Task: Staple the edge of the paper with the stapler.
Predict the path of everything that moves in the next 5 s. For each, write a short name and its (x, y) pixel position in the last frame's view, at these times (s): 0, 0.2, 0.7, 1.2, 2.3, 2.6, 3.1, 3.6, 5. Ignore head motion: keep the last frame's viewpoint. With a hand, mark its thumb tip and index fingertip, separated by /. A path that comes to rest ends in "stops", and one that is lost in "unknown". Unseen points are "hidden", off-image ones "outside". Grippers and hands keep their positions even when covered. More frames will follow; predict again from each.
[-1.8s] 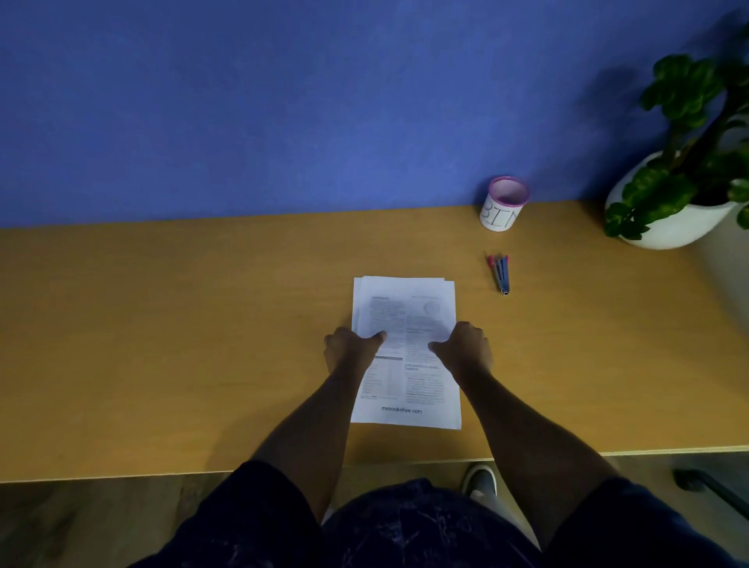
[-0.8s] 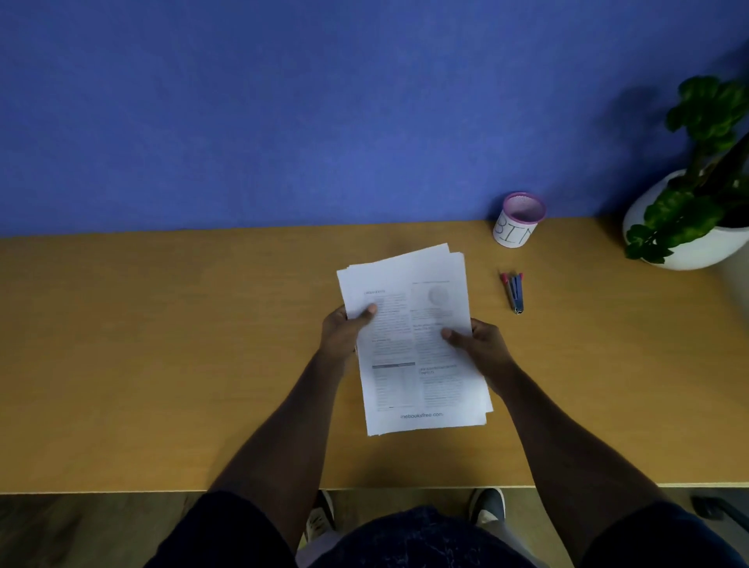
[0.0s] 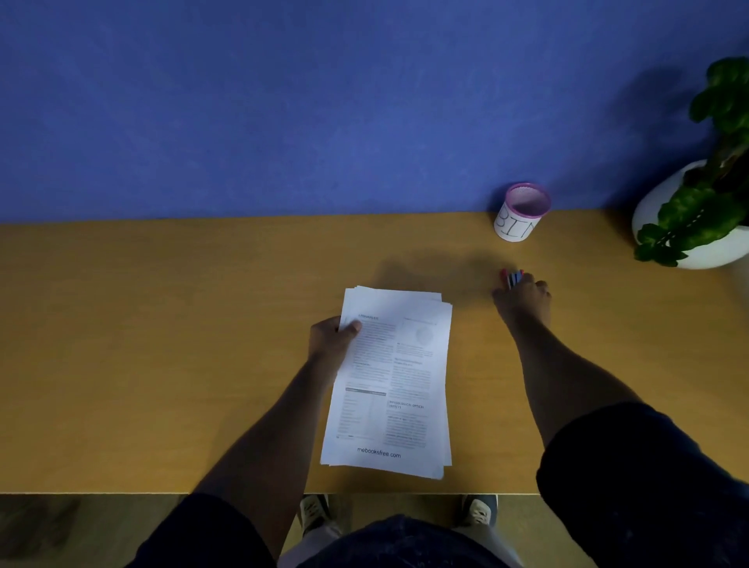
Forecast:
stack of printed white papers: (390, 379) (392, 378) (391, 363) (391, 389) (328, 371) (346, 357) (387, 350) (377, 334) (387, 326)
pink and silver stapler: (513, 281) (513, 279) (486, 279) hidden (417, 334) (427, 325) (423, 298) (418, 262) (503, 302)
left hand: (360, 323)/(360, 326) (363, 322)/(361, 323) (369, 313)/(365, 314) (368, 331)/(369, 325) (302, 322)/(307, 316) (323, 318)/(331, 313) (357, 278)/(368, 287) (337, 252)/(396, 282) (413, 271)/(413, 269)
right hand: (498, 294)/(522, 285) (503, 283)/(521, 285) (491, 297)/(490, 287) (453, 317)/(448, 326) (412, 322)/(415, 323) (429, 308)/(419, 301) (390, 281)/(396, 290) (392, 273)/(414, 276) (518, 236)/(511, 254)

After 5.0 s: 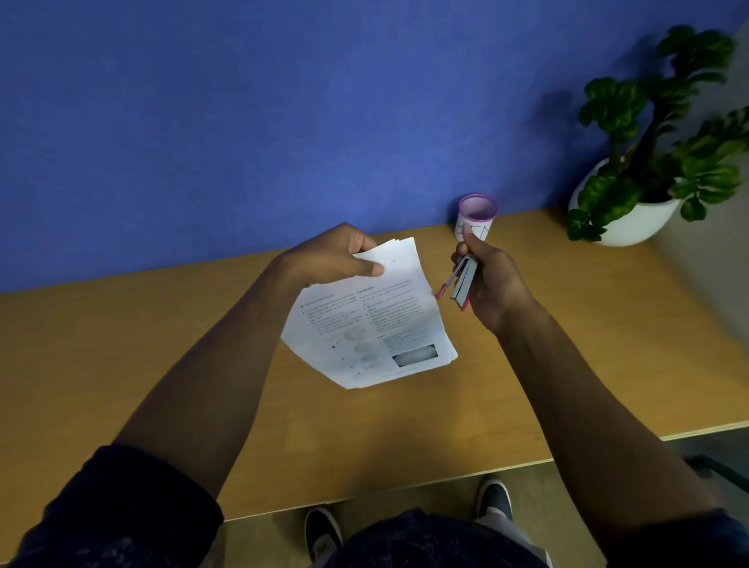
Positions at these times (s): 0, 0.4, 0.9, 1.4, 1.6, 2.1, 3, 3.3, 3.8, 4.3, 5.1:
stack of printed white papers: (370, 319) (372, 332) (362, 327) (364, 333) (362, 330) (362, 331) (359, 334) (356, 332) (365, 338) (359, 335) (356, 354)
pink and silver stapler: (461, 282) (449, 280) (430, 282) (415, 275) (417, 268) (414, 275) (428, 285) (427, 288) (428, 287) (434, 286) (437, 290)
left hand: (385, 269)/(385, 269) (383, 273)/(384, 273) (380, 273)/(382, 275) (384, 274)/(382, 275) (382, 274)/(380, 277) (376, 277)/(380, 277) (382, 278)/(388, 274) (383, 260)/(392, 266) (387, 248)/(391, 269) (401, 245)/(398, 270) (401, 250)/(393, 276)
right hand: (465, 228)/(461, 244) (461, 236)/(445, 262) (432, 269)/(411, 270) (403, 287)/(399, 276) (403, 280)/(413, 271) (407, 267)/(418, 285) (406, 285)/(411, 271) (413, 286)/(420, 276) (414, 284)/(424, 278) (420, 283)/(430, 269) (422, 287)/(430, 277)

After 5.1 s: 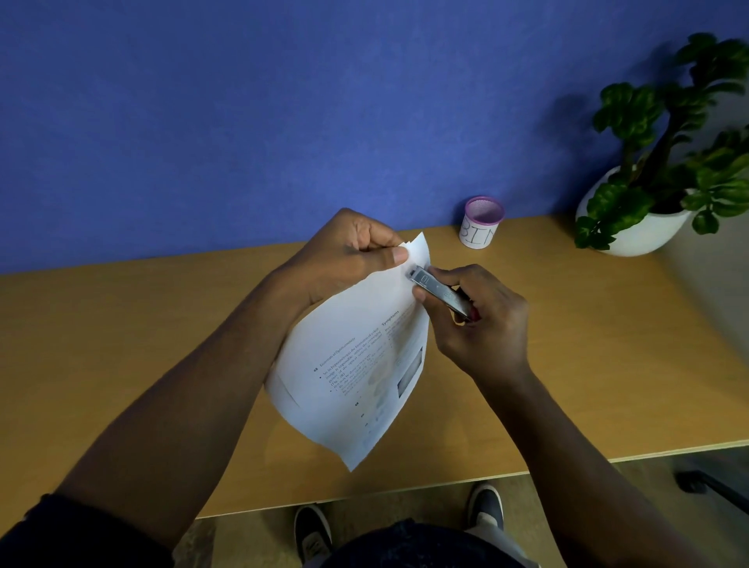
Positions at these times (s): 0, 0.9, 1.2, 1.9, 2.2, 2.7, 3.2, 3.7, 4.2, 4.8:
stack of printed white papers: (356, 354) (359, 361) (353, 339) (374, 349) (371, 340) (355, 359) (354, 372) (377, 349) (385, 328) (358, 363)
pink and silver stapler: (441, 292) (456, 283) (461, 282) (466, 279) (461, 280) (457, 283) (459, 284) (485, 278) (484, 282) (481, 284)
left hand: (407, 249)/(398, 276) (400, 235)/(396, 256) (410, 223)/(411, 245) (423, 228)/(425, 238) (418, 229)/(420, 238) (422, 232)/(419, 242) (429, 236)/(426, 250) (432, 208)/(438, 230) (428, 225)/(437, 230) (425, 224)/(417, 248)
right hand: (426, 288)/(435, 279) (440, 279)/(448, 259) (443, 274)/(454, 256) (450, 270)/(462, 253) (446, 274)/(458, 255) (441, 275)/(450, 258) (435, 279)/(446, 261) (456, 270)/(475, 248) (459, 271)/(480, 247) (456, 275)/(472, 247)

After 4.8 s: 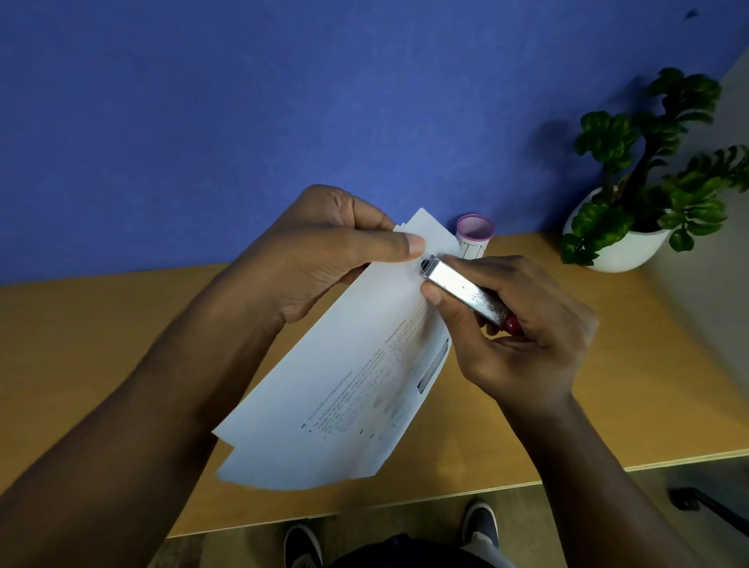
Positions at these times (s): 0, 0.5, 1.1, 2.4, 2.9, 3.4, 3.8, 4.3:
stack of printed white papers: (352, 369) (364, 351) (362, 353) (359, 384) (368, 387) (352, 388) (357, 406) (349, 419)
pink and silver stapler: (468, 294) (468, 290) (475, 287) (495, 292) (494, 297) (502, 299) (510, 301) (505, 289)
left hand: (415, 238)/(408, 260) (417, 235)/(400, 265) (421, 238)/(419, 257) (434, 243)/(428, 269) (437, 250)/(430, 271) (441, 253)/(440, 277) (450, 250)/(447, 278) (447, 246)/(440, 274)
right hand: (444, 286)/(459, 260) (443, 284)/(455, 264) (444, 284)/(456, 257) (462, 292)/(473, 266) (468, 293)/(477, 269) (465, 294)/(477, 269) (468, 299)/(481, 270) (459, 293)/(477, 267)

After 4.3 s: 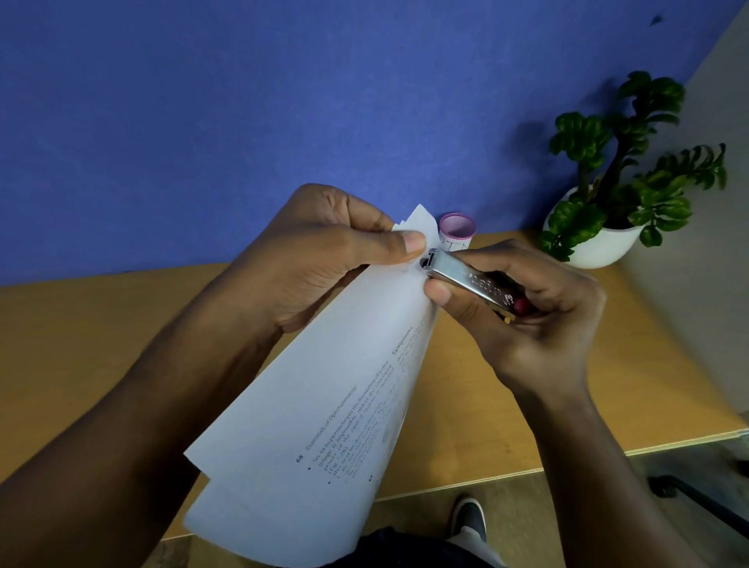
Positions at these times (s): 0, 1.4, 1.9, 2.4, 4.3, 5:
stack of printed white papers: (324, 410) (320, 390) (339, 384) (347, 363) (326, 380) (313, 389)
pink and silver stapler: (474, 281) (476, 288) (484, 289) (491, 286) hidden (481, 295)
left hand: (418, 240)/(412, 268) (424, 231)/(411, 263) (423, 232)/(421, 259) (430, 219)/(427, 244) (433, 238)/(420, 269) (434, 234)/(409, 264)
right hand: (431, 285)/(447, 260) (447, 287)/(460, 258) (445, 288)/(461, 261) (463, 279)/(484, 246) unknown

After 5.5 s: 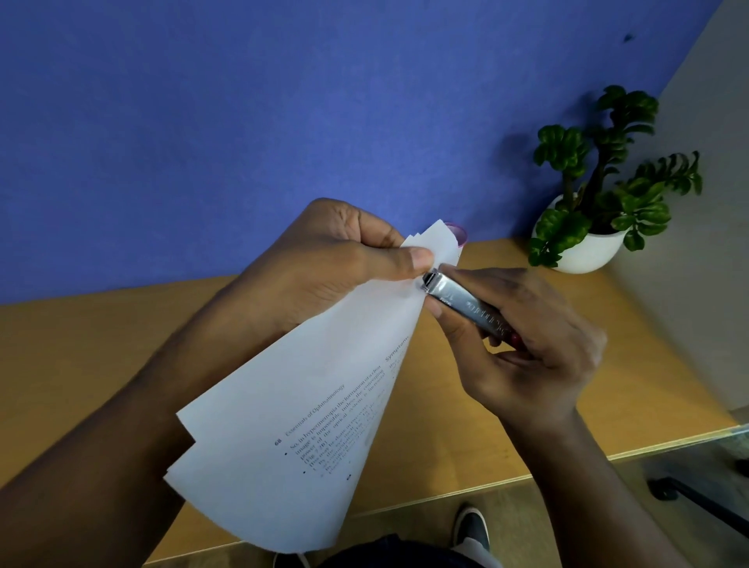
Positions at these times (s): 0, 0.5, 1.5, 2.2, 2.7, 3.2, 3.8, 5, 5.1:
stack of printed white papers: (314, 404) (346, 369) (331, 384) (316, 405) (327, 409) (340, 398) (319, 410) (329, 400) (329, 401)
left hand: (430, 256)/(417, 283) (425, 242)/(410, 270) (427, 240)/(394, 267) (420, 250)/(410, 282) (419, 251)/(417, 285) (422, 245)/(409, 280) (423, 254)/(405, 282) (418, 245)/(410, 278) (419, 248)/(410, 281)
right hand: (442, 297)/(460, 266) (450, 301)/(467, 271) (447, 291)/(464, 263) (443, 296)/(453, 277) (444, 293)/(455, 271) (442, 296)/(454, 275) (436, 295)/(444, 283) (446, 302)/(452, 280) (446, 302)/(453, 279)

